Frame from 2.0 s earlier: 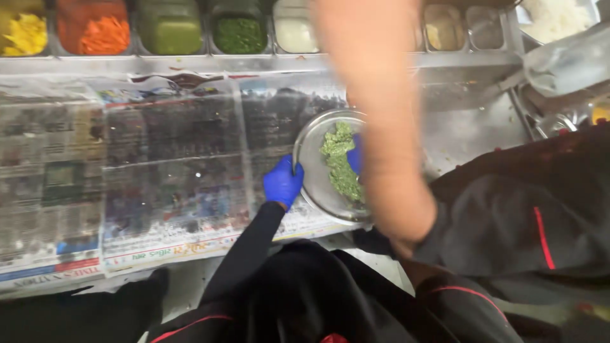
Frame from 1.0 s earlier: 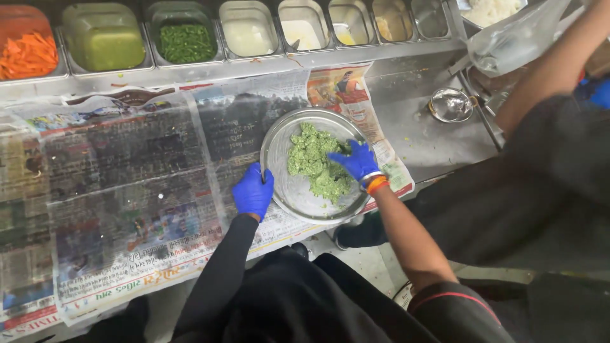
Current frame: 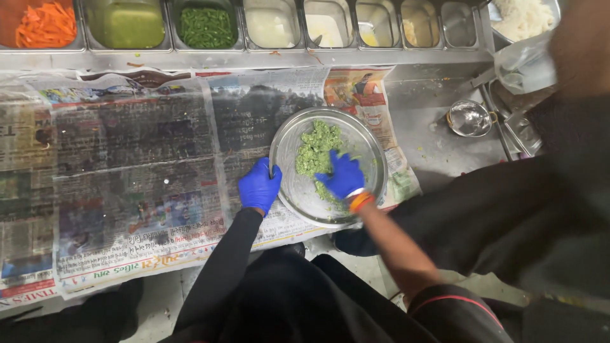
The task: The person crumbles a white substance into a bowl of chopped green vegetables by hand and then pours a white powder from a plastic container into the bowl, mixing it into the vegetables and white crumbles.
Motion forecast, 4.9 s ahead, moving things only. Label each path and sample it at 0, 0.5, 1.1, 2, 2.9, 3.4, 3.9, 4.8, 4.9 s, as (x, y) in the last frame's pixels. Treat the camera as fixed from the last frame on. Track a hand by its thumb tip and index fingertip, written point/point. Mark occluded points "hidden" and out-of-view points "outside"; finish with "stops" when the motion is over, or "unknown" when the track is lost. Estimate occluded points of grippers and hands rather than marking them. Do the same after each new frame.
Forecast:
chopped green vegetable mixture: (319, 155) (325, 162) (329, 152) (335, 146) (325, 153) (329, 159) stops
right hand: (323, 170)/(329, 153) (345, 158)/(352, 138) (307, 154)/(304, 139) (304, 162)/(298, 150) (318, 158)/(317, 145) (334, 154)/(348, 131) (356, 137)/(357, 133) (342, 149)/(349, 138) (344, 149)/(355, 137)

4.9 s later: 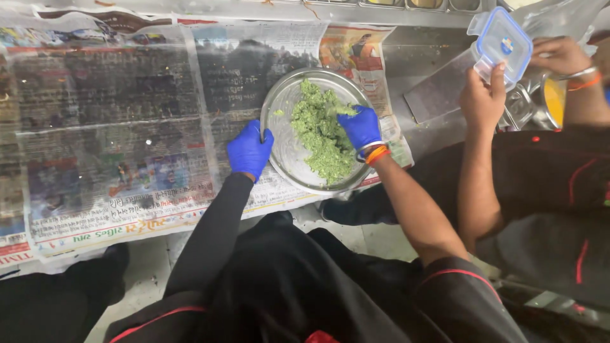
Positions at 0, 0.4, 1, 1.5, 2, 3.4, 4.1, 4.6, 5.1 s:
chopped green vegetable mixture: (322, 133) (321, 128) (319, 129) (320, 123) (318, 134) (326, 146) (321, 143) (328, 123) (325, 135)
right hand: (337, 121)/(349, 108) (323, 170)/(337, 129) (348, 125)/(353, 108) (311, 139)/(310, 120) (331, 134)/(324, 109) (333, 127)/(342, 105) (327, 123)/(338, 103) (312, 159)/(310, 138) (332, 167)/(319, 133)

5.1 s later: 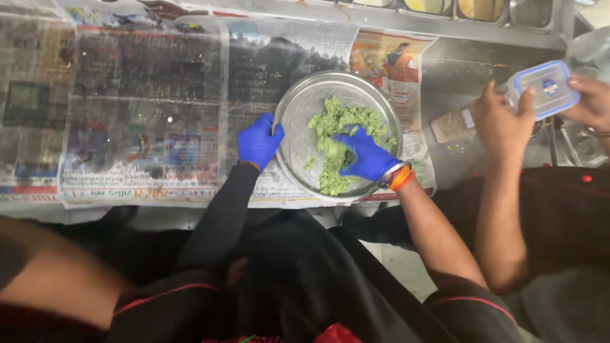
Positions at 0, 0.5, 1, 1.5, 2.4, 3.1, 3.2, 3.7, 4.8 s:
chopped green vegetable mixture: (339, 138) (349, 132) (339, 141) (355, 133) (343, 118) (348, 135) (343, 137) (345, 140) (340, 129)
left hand: (282, 125)/(275, 122) (282, 127)/(274, 123) (283, 127)/(277, 124) (288, 131)/(280, 127) (299, 117)/(299, 115) (297, 118)/(298, 112) (298, 118)/(298, 113) (297, 120)/(297, 115) (291, 118)/(286, 116)
right hand: (341, 172)/(333, 136) (328, 166)/(312, 162) (345, 152)/(345, 130) (330, 146)/(320, 135) (362, 125)/(359, 105) (349, 136)/(364, 104) (340, 145)/(347, 116) (360, 141)/(364, 117) (355, 172)/(354, 123)

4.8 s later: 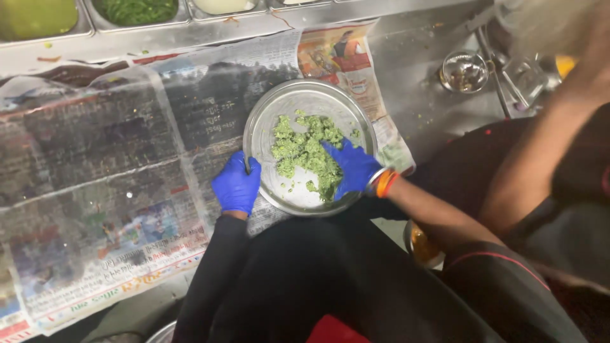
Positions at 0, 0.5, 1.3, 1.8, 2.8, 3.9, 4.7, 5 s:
chopped green vegetable mixture: (307, 152) (306, 149) (310, 157) (303, 147) (332, 155) (303, 146) (305, 141) (305, 141)
left hand: (253, 159)/(247, 157) (254, 156)/(247, 156) (260, 160)/(255, 158) (254, 150)/(246, 145) (221, 126)/(215, 124) (231, 129)/(226, 125) (225, 130)/(222, 130) (226, 125)/(223, 126)
right hand: (335, 192)/(319, 143) (333, 156)/(327, 137) (331, 151)/(324, 136) (322, 150)/(323, 140) (531, 85)/(492, 33) (339, 128)/(339, 120) outside outside

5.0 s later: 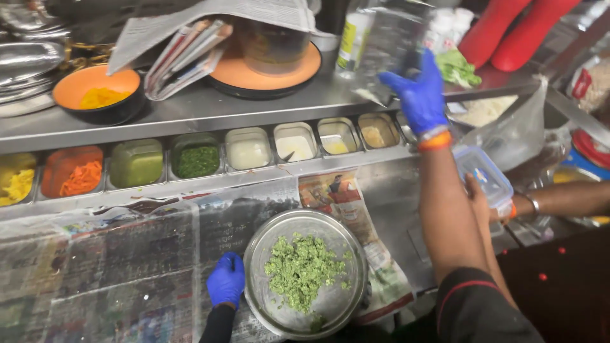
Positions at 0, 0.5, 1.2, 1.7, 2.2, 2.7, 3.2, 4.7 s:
steel box grater: (393, 52) (368, 51) stops
black plastic container of white powder: hidden (421, 21) (421, 21) (414, 23) (420, 29) (442, 52) (434, 58) hidden
black plastic container with clear lid: hidden hidden hidden (395, 47) (398, 55) (422, 76) (424, 81) hidden
clear plastic lid: hidden hidden hidden (417, 11) (422, 17) (446, 43) (439, 48) hidden
stack of black lidded containers: hidden hidden outside outside outside (461, 24) (448, 35) (458, 28)
left hand: (237, 257)/(236, 258) (235, 254)/(231, 254) (232, 256)/(228, 254) (235, 258)/(231, 256) (234, 256)/(230, 254) (231, 257)/(229, 257) (230, 257)/(228, 258) (454, 55)/(456, 23)
right hand: (387, 78)/(406, 54) (385, 61)/(395, 49) (388, 53)/(388, 34) (415, 33)/(408, 39) (426, 43)/(422, 46) (458, 76)/(455, 77) (492, 52)/(491, 60) (445, 85)/(430, 83)

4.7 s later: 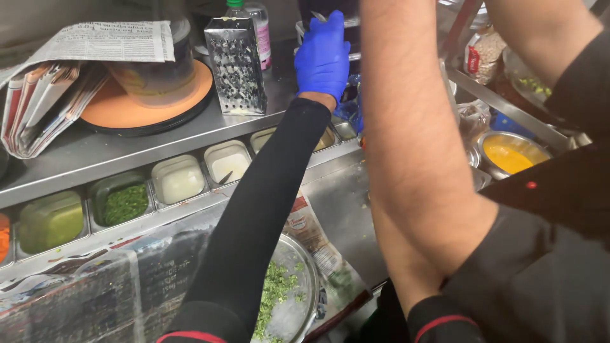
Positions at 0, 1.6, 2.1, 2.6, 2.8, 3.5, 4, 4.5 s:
black plastic container of white powder: hidden (367, 167) (370, 203) (372, 228) (368, 241) (326, 295) outside outside
black plastic container with clear lid: hidden hidden hidden (369, 258) (359, 271) (346, 257) stops
clear plastic lid: hidden (366, 159) (369, 198) (370, 226) (366, 238) (330, 290) (256, 334) outside
stack of black lidded containers: (332, 19) (331, 77) hidden hidden hidden hidden hidden hidden
left hand: (345, 45)/(336, 13) (297, 125)/(297, 122) (316, 77)/(315, 77) unknown
right hand: (355, 74)/(342, 75) (387, 226)/(378, 217) (403, 252)/(395, 245) (389, 266)/(385, 262) (390, 276)/(390, 266) (346, 259)/(341, 251) (249, 297)/(245, 288) (238, 309)/(226, 297)

